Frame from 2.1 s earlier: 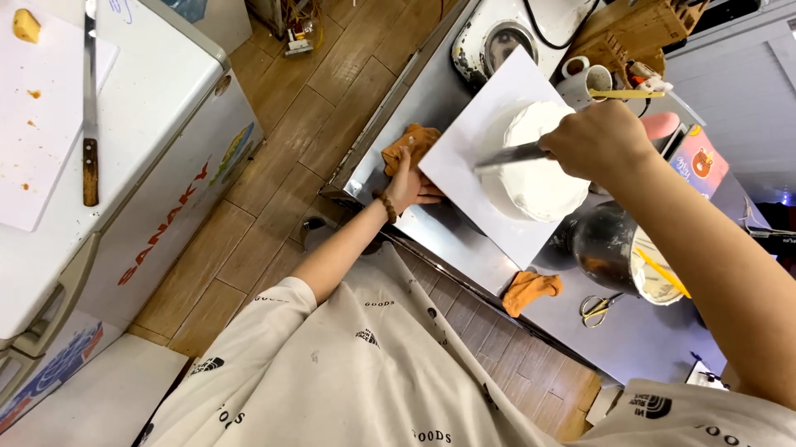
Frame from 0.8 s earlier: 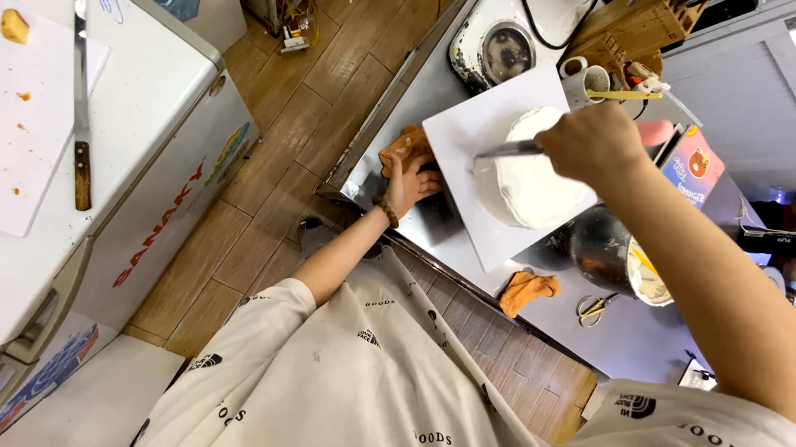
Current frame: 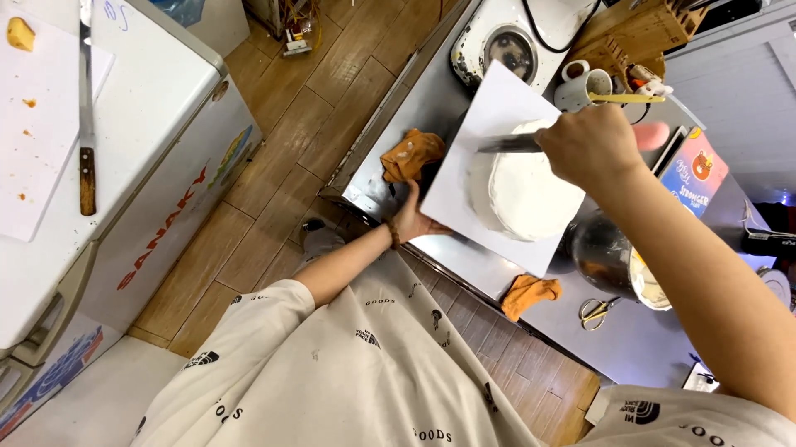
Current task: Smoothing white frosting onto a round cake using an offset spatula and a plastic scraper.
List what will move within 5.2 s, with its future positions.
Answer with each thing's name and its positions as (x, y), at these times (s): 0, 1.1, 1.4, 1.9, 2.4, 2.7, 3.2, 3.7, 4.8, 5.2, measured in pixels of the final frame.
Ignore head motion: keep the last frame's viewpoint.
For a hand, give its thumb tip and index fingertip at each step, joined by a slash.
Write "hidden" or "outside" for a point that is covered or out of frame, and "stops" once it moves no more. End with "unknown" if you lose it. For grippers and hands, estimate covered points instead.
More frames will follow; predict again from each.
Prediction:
white frosted round cake on square board: (527, 181) (522, 148) (528, 157) (524, 162) (513, 145) (524, 141) (528, 148) (532, 157) (534, 167) (525, 163)
offset spatula with pink handle: (542, 143) (518, 180) (529, 183) (520, 193) (509, 182) (546, 212) (655, 273) (591, 335) (588, 285) (647, 293)
left hand: (401, 177)/(443, 182) (371, 139)/(417, 136) (393, 141)/(431, 159) (379, 118)/(431, 121) (383, 133)/(424, 133) (393, 145)/(435, 166) (412, 155)/(442, 185) (381, 146)/(426, 158) (394, 204)/(438, 195) (407, 200)/(444, 202)
right hand: (555, 149)/(557, 150) (547, 186)/(556, 193) (558, 191)/(564, 196) (547, 202)/(553, 206) (535, 190)/(542, 199) (572, 219)/(568, 216) (627, 290)/(645, 280) (557, 359)/(579, 347) (586, 272)/(584, 249) (616, 317)/(631, 309)

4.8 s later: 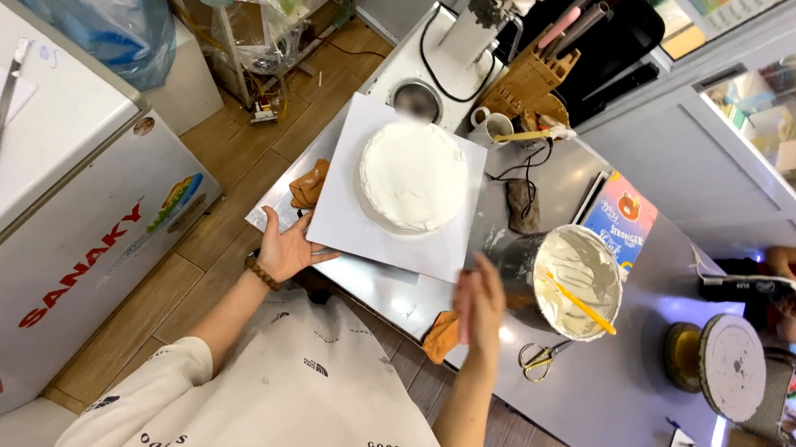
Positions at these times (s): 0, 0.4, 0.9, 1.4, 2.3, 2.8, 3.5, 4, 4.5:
offset spatula with pink handle: (468, 292) (549, 310) (496, 331) (470, 215) (454, 210) (475, 210) (455, 219) (465, 212) (465, 198)
left hand: (260, 204)/(324, 207) (272, 201)/(333, 215) (247, 177)/(316, 181) (269, 189)/(334, 199) (256, 189)/(324, 197) (270, 195)/(332, 211) (253, 187)/(320, 194) (259, 190)/(324, 201) (262, 200)/(325, 211)
right hand: (463, 278)/(463, 255) (521, 339)/(535, 329) (479, 367)/(495, 352) (468, 249)/(473, 233) (457, 247)/(460, 232) (475, 244)/(480, 230) (457, 256)/(461, 242) (470, 248)/(473, 233) (469, 235)/(471, 220)

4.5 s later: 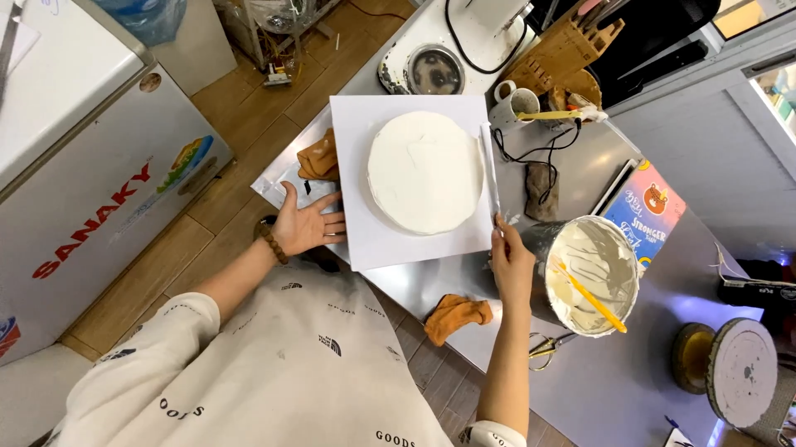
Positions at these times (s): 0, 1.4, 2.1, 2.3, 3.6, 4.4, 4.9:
white frosted round cake on square board: (423, 173) (425, 159) (436, 173) (445, 173) (446, 162) (442, 174) (448, 164)
offset spatula with pink handle: (494, 194) (462, 206) (470, 238) (468, 241) (458, 233) (461, 233) (446, 220)
left hand: (281, 178)/(345, 192) (262, 158)/(332, 157) (302, 161)/(357, 174) (322, 174)/(369, 190) (308, 164)/(362, 175) (284, 148)/(349, 157) (311, 175)/(375, 199)
right hand: (494, 234)/(497, 217) (471, 249)/(473, 233) (475, 282)/(479, 264) (472, 284)/(477, 266) (461, 279)/(466, 263) (460, 282)/(463, 265) (449, 266)/(452, 248)

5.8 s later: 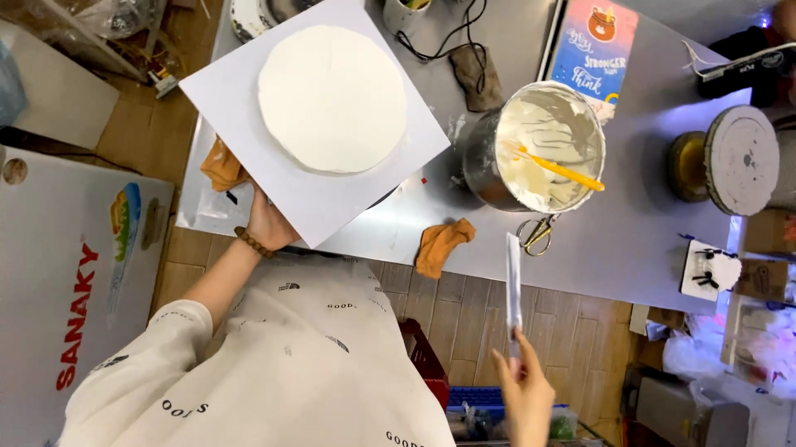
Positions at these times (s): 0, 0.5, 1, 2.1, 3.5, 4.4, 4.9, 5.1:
white frosted round cake on square board: (330, 102) (339, 117) (329, 118) (327, 116) (327, 127) (353, 118) (332, 113) (333, 124)
offset spatula with pink handle: (514, 307) (630, 213) (572, 216) (413, 120) (375, 187) (405, 170) (384, 171) (387, 182)
left hand: (250, 175)/(307, 178) (253, 209)/(320, 210) (194, 207)/(267, 187) (169, 205)/(248, 171) (157, 204)/(231, 169) (194, 194)/(263, 169) (192, 194)/(264, 166) (233, 187)/(298, 175)
right hand: (511, 355)/(527, 331) (681, 228)/(669, 212) (602, 241)/(591, 238) (437, 163)/(431, 145) (422, 211)/(414, 193) (437, 206)/(436, 189) (417, 205)/(416, 191) (420, 214)/(419, 199)

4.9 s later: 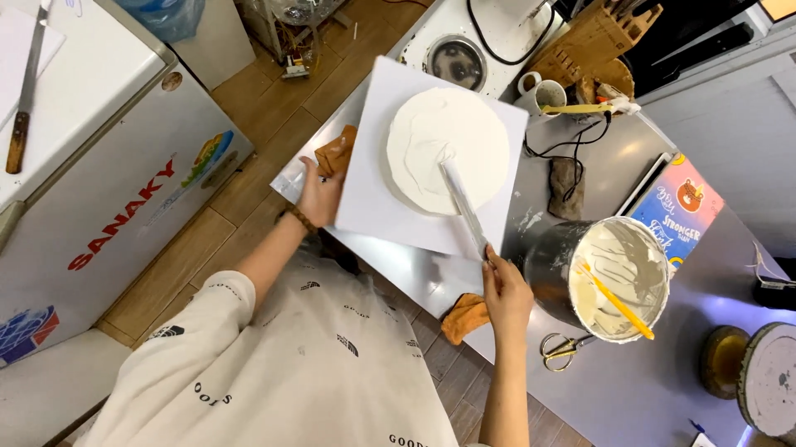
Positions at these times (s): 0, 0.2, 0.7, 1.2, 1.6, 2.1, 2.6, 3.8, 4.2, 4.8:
white frosted round cake on square board: (445, 151) (441, 160) (458, 160) (438, 161) (452, 169) (459, 153) (454, 146) (444, 166) (458, 165) (438, 154)
offset spatula with pink handle: (471, 222) (470, 232) (483, 233) (469, 228) (453, 249) (464, 212) (456, 233) (481, 229) (475, 232) (460, 220)
left hand: (300, 158)/(363, 164) (334, 170)/(386, 186) (304, 159)/(370, 173) (280, 148)/(352, 143) (279, 146)/(349, 143) (297, 165)/(373, 178) (298, 167)/(366, 178) (305, 150)/(366, 162) (317, 156)/(369, 179) (330, 177)/(378, 194)
right hand: (486, 265)/(490, 253) (486, 274)/(491, 261) (493, 277)/(498, 266) (481, 274)/(487, 261) (472, 292)/(476, 278) (482, 258)/(486, 241) (478, 283)/(482, 266) (490, 278)/(495, 263) (479, 280)/(485, 266) (469, 268)/(474, 254)

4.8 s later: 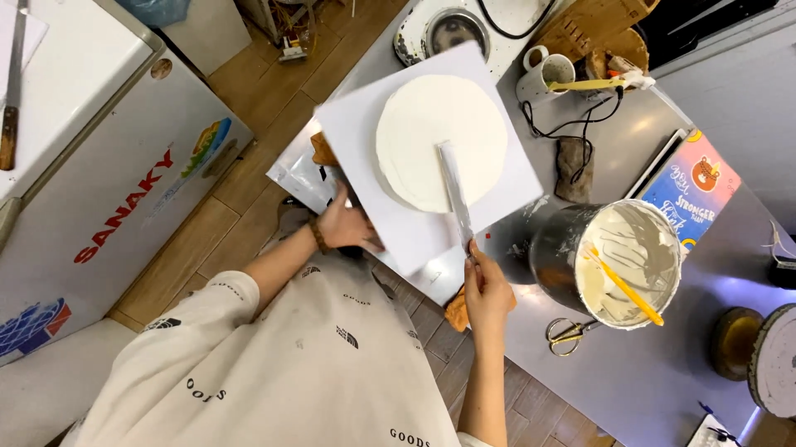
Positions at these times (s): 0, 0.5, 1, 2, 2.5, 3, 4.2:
white frosted round cake on square board: (439, 145) (462, 158) (440, 141) (450, 148) (451, 152) stops
offset spatula with pink handle: (461, 214) (469, 219) (432, 205) (584, 379) (594, 344) (507, 357) (530, 308)
orange cloth: (459, 309) (459, 309) (459, 309) (459, 309) (459, 309) (459, 309) (513, 286)
left hand: (329, 170)/(378, 187) (297, 154)/(350, 158) (277, 153)/(341, 150) (384, 181)/(412, 197) (362, 164)/(399, 177) (355, 148)/(378, 154) (353, 153)/(376, 155)
right hand: (470, 262)/(476, 248) (474, 267)/(481, 250) (450, 257)/(454, 240) (552, 398)/(590, 396) (578, 375)/(602, 369) (486, 362)/(507, 361) (500, 285)/(520, 295)

